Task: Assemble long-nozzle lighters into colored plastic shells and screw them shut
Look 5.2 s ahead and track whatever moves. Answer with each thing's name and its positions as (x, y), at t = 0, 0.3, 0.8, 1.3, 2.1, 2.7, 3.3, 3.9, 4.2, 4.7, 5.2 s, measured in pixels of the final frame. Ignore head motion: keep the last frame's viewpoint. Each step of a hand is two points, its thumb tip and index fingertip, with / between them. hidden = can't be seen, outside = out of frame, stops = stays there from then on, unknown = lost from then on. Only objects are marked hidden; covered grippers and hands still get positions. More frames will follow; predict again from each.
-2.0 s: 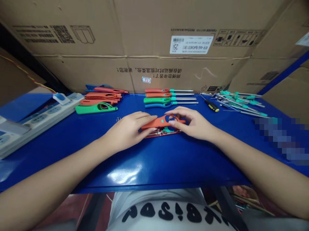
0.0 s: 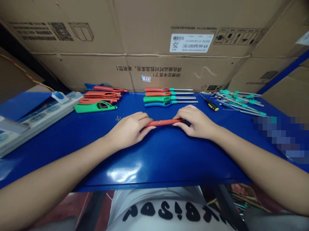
red long-nozzle lighter: (165, 123) (164, 121) (164, 117) (161, 124) (163, 115) (159, 129) (157, 123) (158, 135) (159, 137) (160, 135) (167, 128)
left hand: (155, 127)/(154, 124) (154, 127)/(154, 123) (156, 124)/(156, 118) (153, 122)/(157, 125) (148, 118)/(147, 121) (157, 135)/(155, 129) (152, 130)/(152, 123) (160, 140)/(157, 146) (156, 144)/(160, 134) (153, 141)/(158, 128) (154, 133)/(155, 125)
right hand: (175, 124)/(176, 123) (174, 123)/(175, 123) (177, 119)/(176, 117) (173, 126)/(166, 124) (179, 114)/(175, 109) (168, 127)/(167, 124) (176, 120)/(173, 118) (169, 134)/(166, 131) (170, 134)/(165, 133) (168, 134)/(165, 132) (182, 126)/(189, 123)

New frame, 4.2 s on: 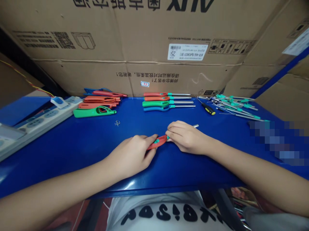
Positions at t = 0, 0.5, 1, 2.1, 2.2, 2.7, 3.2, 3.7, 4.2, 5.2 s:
red long-nozzle lighter: (158, 142) (159, 139) (166, 133) (161, 138) (161, 138) (163, 137) (175, 136) stops
black and yellow screwdriver: (209, 109) (209, 109) (209, 109) (138, 117) (135, 117) (136, 111) (184, 98) (183, 107) (183, 107) (190, 110)
small metal screw: hidden hidden hidden hidden hidden (115, 118) (155, 114) (155, 128) (156, 129) (162, 140)
left hand: (155, 149)/(159, 139) (153, 145)/(157, 132) (153, 137)/(154, 129) (153, 142)/(158, 138) (153, 142)/(157, 137) (154, 142)/(159, 138) (162, 143)/(166, 134) (159, 132)/(158, 128) (158, 132)/(158, 131) (165, 144)/(165, 140)
right hand: (169, 138)/(164, 137) (167, 138)/(164, 136) (181, 130)/(188, 127) (142, 119)/(139, 115) (138, 119)/(135, 116) (141, 112)/(140, 108) (199, 81)/(187, 95) (193, 88)/(182, 103) (188, 92)/(183, 103) (174, 115)/(190, 92)

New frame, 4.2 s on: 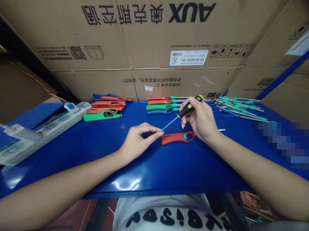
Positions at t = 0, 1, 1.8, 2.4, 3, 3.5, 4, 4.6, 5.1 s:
red long-nozzle lighter: (180, 137) (180, 137) (174, 138) (175, 138) (174, 139) (176, 141) (183, 144) (180, 145) (183, 144)
black and yellow screwdriver: (186, 110) (190, 113) (181, 117) (179, 113) (173, 114) (171, 117) (177, 119) (173, 122) (175, 121)
small metal screw: (160, 132) (166, 141) (166, 139) (165, 138) (166, 138) (169, 140) (174, 144) stops
left hand: (162, 134)/(162, 133) (169, 146)/(169, 142) (169, 148)/(171, 138) (165, 144)/(170, 134) (165, 144)/(168, 139) (167, 148)/(171, 142) (169, 152)/(174, 144) (171, 152)/(176, 144) (172, 153)/(177, 144)
right hand: (190, 96)/(186, 106) (178, 118)/(191, 96) (174, 128)/(177, 94) (171, 122)/(174, 96) (169, 127)/(167, 98) (169, 122)/(162, 100) (166, 125)/(164, 109) (174, 120)/(162, 108) (174, 119)/(164, 103)

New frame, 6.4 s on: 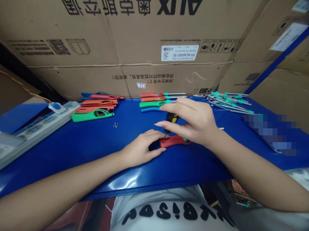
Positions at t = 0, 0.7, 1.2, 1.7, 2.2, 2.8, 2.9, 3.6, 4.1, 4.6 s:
red long-nozzle lighter: (175, 141) (174, 141) (175, 141) (175, 141) (174, 141) (176, 141) (175, 141) (169, 143) (166, 137) (162, 123)
black and yellow screwdriver: (171, 120) (165, 119) (163, 119) (172, 120) (167, 122) (167, 122) (166, 122) (165, 125) (198, 84) (211, 100)
left hand: (165, 150)/(170, 139) (166, 151)/(171, 140) (166, 150)/(171, 139) (166, 151)/(170, 140) (166, 151)/(171, 139) (167, 151)/(170, 140) (167, 151)/(169, 141) (166, 149)/(169, 143) (149, 146)/(157, 137) (146, 127)/(151, 124)
right hand: (160, 122)/(157, 109) (162, 118)/(153, 105) (167, 114)/(152, 109) (159, 127)/(155, 115) (166, 118)/(153, 106) (164, 117)/(153, 112) (161, 122)/(155, 114) (164, 124)/(156, 119) (198, 82)/(196, 81) (210, 101)/(209, 99)

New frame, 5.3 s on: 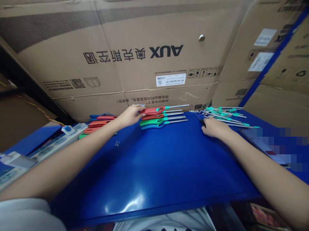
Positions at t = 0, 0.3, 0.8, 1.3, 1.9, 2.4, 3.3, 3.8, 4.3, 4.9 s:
red lighter shell half: hidden hidden hidden hidden hidden (116, 120) (144, 126) (167, 153) (160, 150) (167, 130)
dark red lighter shell half: hidden hidden hidden hidden hidden hidden (143, 129) (166, 156) (158, 153) (158, 150)
left hand: (145, 114)/(147, 111) (146, 112)/(148, 112) (144, 112)/(146, 112) (146, 112)/(145, 110) (110, 118)/(109, 117) (119, 119)/(117, 118) (141, 129)/(138, 130) (165, 164)/(169, 151) (154, 157)/(156, 145) (153, 154)/(154, 143)
right hand: (203, 126)/(204, 125) (203, 126)/(204, 125) (203, 126)/(204, 124) (199, 125)/(203, 122) (196, 118)/(191, 118) (188, 123)/(187, 124) (179, 136)/(174, 129) (170, 157)/(168, 152) (172, 153)/(173, 150) (178, 127)/(183, 131)

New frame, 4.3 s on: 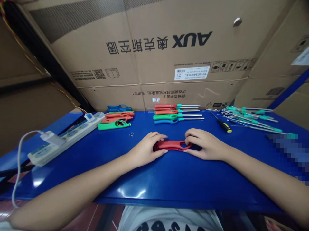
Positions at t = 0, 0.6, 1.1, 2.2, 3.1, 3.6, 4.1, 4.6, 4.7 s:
red lighter shell half: (173, 145) (184, 126) (179, 161) (178, 155) (175, 154) (174, 151) stops
dark red lighter shell half: (173, 148) (173, 145) (171, 142) (174, 141) stops
left hand: (167, 151)/(169, 139) (166, 149)/(168, 137) (171, 151)/(169, 137) (170, 160)/(175, 152) (167, 156)/(172, 151) (168, 154)/(170, 149) stops
right hand: (186, 150)/(187, 147) (196, 124)/(200, 128) (184, 149)/(200, 150) (230, 120)/(233, 121) (245, 124)/(240, 119) (240, 119)/(242, 116) (239, 118)/(241, 115) (240, 122)/(242, 119) (239, 122)/(241, 119)

